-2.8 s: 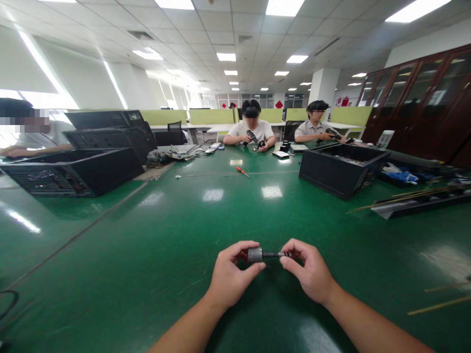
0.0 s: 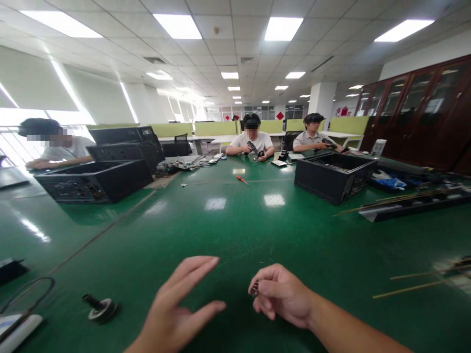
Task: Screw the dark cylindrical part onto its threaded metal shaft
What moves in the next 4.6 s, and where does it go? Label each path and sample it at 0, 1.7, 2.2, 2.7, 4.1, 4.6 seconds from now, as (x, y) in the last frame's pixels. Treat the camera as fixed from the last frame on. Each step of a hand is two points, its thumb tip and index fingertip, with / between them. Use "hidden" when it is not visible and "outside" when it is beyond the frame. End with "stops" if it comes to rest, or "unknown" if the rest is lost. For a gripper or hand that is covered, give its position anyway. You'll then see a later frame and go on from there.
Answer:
metal shaft with grey cylindrical head: (100, 309) (100, 309) hidden hidden (257, 265) (257, 265)
dark cylindrical coil spring: (255, 287) hidden hidden hidden (270, 265) (270, 264)
right hand: (257, 282)/(252, 292) (264, 245)/(256, 262) (265, 246)/(256, 263) (262, 262)/(255, 252) (267, 274)/(262, 265) (265, 271)/(262, 266)

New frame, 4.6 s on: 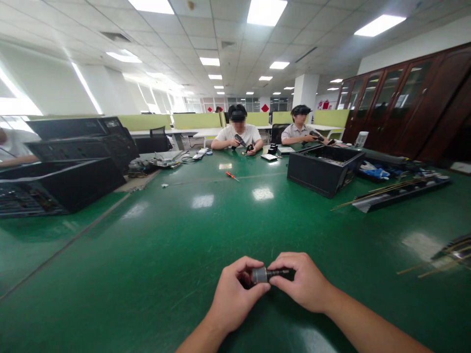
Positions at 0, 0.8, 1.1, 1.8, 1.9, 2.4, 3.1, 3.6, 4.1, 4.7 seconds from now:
left hand: (267, 287)/(264, 272) (269, 286)/(263, 270) (269, 285)/(264, 270) (270, 286)/(264, 270) (269, 286)/(264, 269) (270, 285)/(264, 269) (269, 285)/(263, 267) (268, 282)/(262, 266) (266, 280)/(261, 264) (264, 278)/(258, 261)
right hand: (271, 282)/(266, 277) (274, 281)/(269, 277) (274, 282)/(270, 277) (274, 279)/(271, 278) (274, 279)/(271, 278) (274, 278)/(272, 276) (275, 277)/(273, 275) (276, 276)/(273, 275) stops

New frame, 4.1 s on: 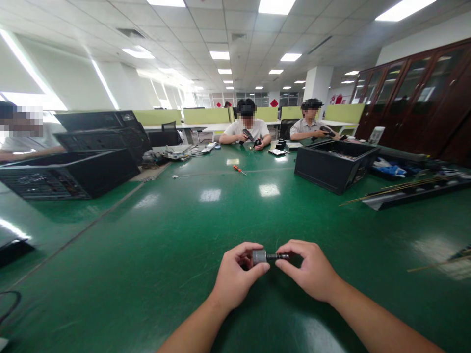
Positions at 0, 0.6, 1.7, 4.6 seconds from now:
metal shaft with grey cylindrical head: (262, 257) (260, 255) (258, 253) outside
dark cylindrical coil spring: (282, 256) (282, 255) (285, 253) (268, 288)
left hand: (269, 266)/(264, 251) (267, 264)/(261, 249) (265, 262)/(260, 247) (208, 309)/(203, 271)
right hand: (278, 261)/(277, 261) (279, 260)/(277, 260) (282, 258)/(281, 258) (268, 288)/(265, 292)

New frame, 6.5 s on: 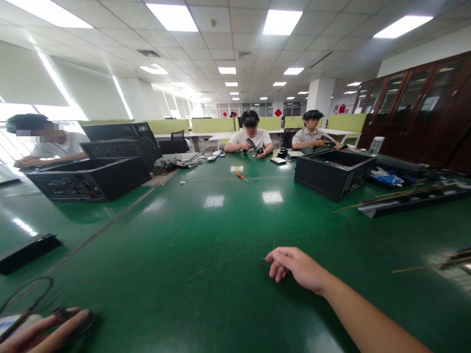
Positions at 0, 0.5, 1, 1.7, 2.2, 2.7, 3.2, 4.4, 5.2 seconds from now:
metal shaft with grey cylindrical head: (170, 278) (201, 263) (258, 266) stops
dark cylindrical coil spring: hidden (194, 268) (271, 265) (270, 263) stops
right hand: (272, 251)/(266, 263) (273, 250)/(266, 249) (277, 274)/(269, 256) (272, 274)/(264, 261) (268, 269)/(263, 265) (268, 268)/(264, 267) stops

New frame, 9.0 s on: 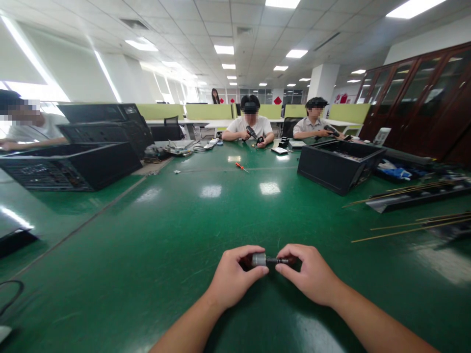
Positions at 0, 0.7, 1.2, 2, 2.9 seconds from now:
metal shaft with grey cylindrical head: (261, 260) (260, 258) (259, 257) (258, 255) (249, 246)
left hand: (266, 270)/(266, 254) (266, 267)/(264, 252) (264, 266)/(263, 251) (263, 264)/(261, 249) (256, 252)/(251, 242)

